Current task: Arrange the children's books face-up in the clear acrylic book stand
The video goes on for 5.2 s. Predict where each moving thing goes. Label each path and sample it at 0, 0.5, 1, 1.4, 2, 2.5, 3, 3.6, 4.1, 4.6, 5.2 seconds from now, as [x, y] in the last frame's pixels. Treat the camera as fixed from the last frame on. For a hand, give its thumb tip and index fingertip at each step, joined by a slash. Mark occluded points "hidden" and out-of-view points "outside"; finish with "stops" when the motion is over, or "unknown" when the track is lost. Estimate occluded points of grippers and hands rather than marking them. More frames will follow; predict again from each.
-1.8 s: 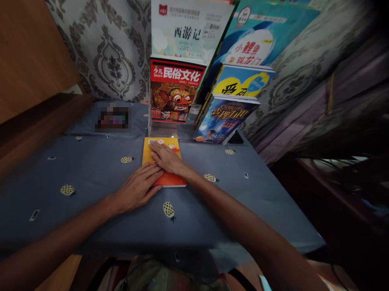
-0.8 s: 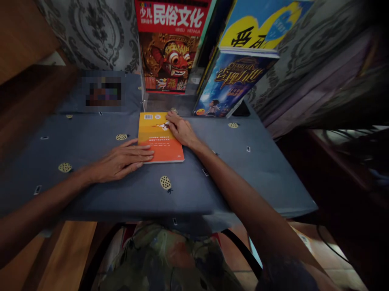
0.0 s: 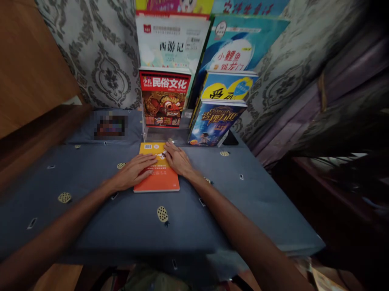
orange and yellow storybook with ancient Chinese figures: [158, 165] [159, 178] [165, 217] [167, 227] [168, 215] [173, 177] [168, 178] stops
left hand: [153, 171]/[159, 162] [152, 184]/[159, 170] [153, 226]/[167, 206] [152, 246]/[167, 224] [116, 200]/[153, 189] [137, 132]/[155, 139] [158, 156]/[152, 148] [157, 166]/[161, 157] [181, 161]/[189, 157] [172, 159]/[181, 155] [181, 221]/[197, 217]
right hand: [166, 153]/[161, 146] [170, 166]/[164, 158] [185, 250]/[175, 207] [185, 245]/[170, 232] [192, 224]/[181, 204] [194, 152]/[178, 155] [179, 153]/[181, 163] [187, 166]/[184, 156] [188, 166]/[184, 157] [182, 159]/[177, 154] [183, 160]/[177, 154]

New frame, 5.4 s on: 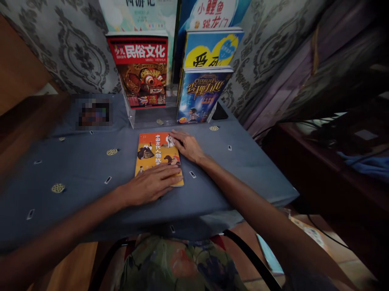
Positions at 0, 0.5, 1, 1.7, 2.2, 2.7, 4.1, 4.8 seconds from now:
orange and yellow storybook with ancient Chinese figures: [159, 158] [159, 158] [158, 160] [161, 159] [147, 76] [142, 76] [146, 99] [147, 99]
left hand: [172, 187]/[185, 182] [172, 188]/[181, 182] [149, 159]/[146, 146] [144, 143]/[148, 143] [121, 66]/[124, 54] [119, 73]/[120, 57] [122, 90]/[125, 90] [122, 90]/[128, 94]
right hand: [173, 140]/[166, 135] [180, 178]/[171, 161] [178, 172]/[174, 157] [177, 155]/[173, 145] [166, 88]/[165, 89] [160, 84]/[157, 78] [164, 96]/[165, 91] [165, 96]/[163, 91]

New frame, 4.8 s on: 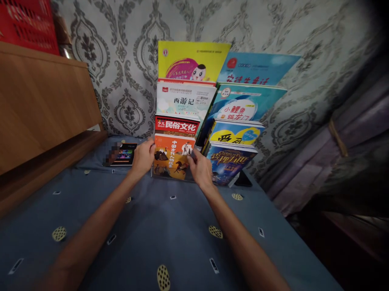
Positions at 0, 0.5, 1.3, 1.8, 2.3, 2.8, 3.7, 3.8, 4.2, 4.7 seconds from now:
black animal book with lion cover: [122, 154] [122, 154] [121, 154] [121, 154] [120, 156] [122, 183] [159, 208] [167, 207] stops
right hand: [189, 157]/[187, 151] [189, 157]/[187, 148] [190, 160]/[191, 149] [184, 167]/[191, 152] [183, 174]/[197, 156] [173, 196]/[175, 176] [167, 205]/[160, 200] [163, 209]/[156, 204] [160, 212]/[155, 202] [159, 205]/[158, 192]

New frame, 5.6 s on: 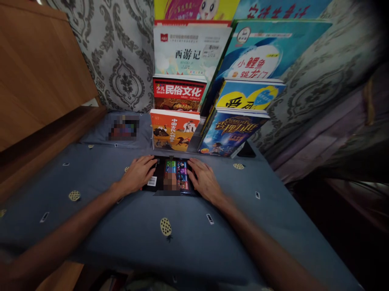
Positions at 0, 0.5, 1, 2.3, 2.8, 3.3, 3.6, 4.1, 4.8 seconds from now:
left hand: [153, 168]/[157, 162] [151, 167]/[158, 163] [138, 191]/[150, 189] [138, 192]/[149, 187] [140, 193]/[149, 187] [199, 220]/[205, 205] [202, 194]/[204, 185] [198, 175]/[201, 171] [153, 156]/[161, 157]
right hand: [188, 169]/[185, 162] [188, 170]/[185, 162] [188, 170]/[183, 162] [152, 171]/[152, 159] [196, 171]/[189, 161] [201, 169]/[193, 160] [204, 166]/[195, 157] [203, 168]/[201, 152] [189, 177]/[182, 169]

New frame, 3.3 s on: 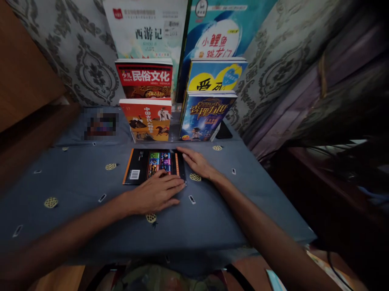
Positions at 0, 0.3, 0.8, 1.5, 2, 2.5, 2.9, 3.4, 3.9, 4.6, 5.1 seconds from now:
black animal book with lion cover: [154, 167] [154, 167] [154, 167] [154, 167] [154, 167] [154, 167] [156, 168] [156, 182] [154, 191] [151, 160] [163, 151]
left hand: [181, 202]/[187, 187] [183, 178]/[186, 170] [179, 161]/[183, 157] [134, 149]/[142, 149] [134, 148]/[142, 146] [134, 149]/[143, 148] [137, 155]/[146, 151] [141, 161]/[148, 162] [148, 168]/[154, 168] [123, 145]/[145, 157] [141, 160]/[146, 160]
right hand: [182, 155]/[174, 148] [183, 152]/[176, 145] [182, 154]/[180, 139] [170, 164]/[164, 158] [127, 185]/[116, 181] [127, 197]/[117, 193] [138, 193]/[132, 179] [139, 218]/[137, 195] [142, 220]/[140, 197] [166, 167]/[161, 171] [190, 145]/[184, 154]

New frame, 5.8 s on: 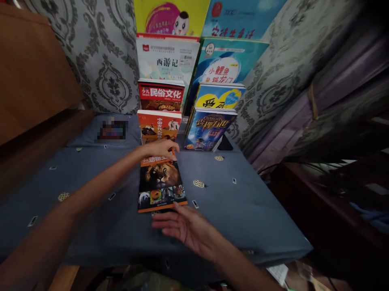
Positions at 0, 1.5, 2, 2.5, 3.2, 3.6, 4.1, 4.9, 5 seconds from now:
left hand: [174, 160]/[176, 155] [146, 168]/[153, 162] [156, 166]/[162, 161] [169, 164]/[175, 160] [169, 198]/[182, 201] [160, 180]/[172, 181] [148, 158]/[157, 158] stops
right hand: [171, 199]/[160, 212] [175, 165]/[168, 158] [181, 163]/[173, 155] [181, 164]/[173, 153] [177, 164]/[173, 155] [177, 164]/[172, 157] [162, 170]/[158, 165] [134, 222]/[124, 207] [137, 215]/[127, 202]

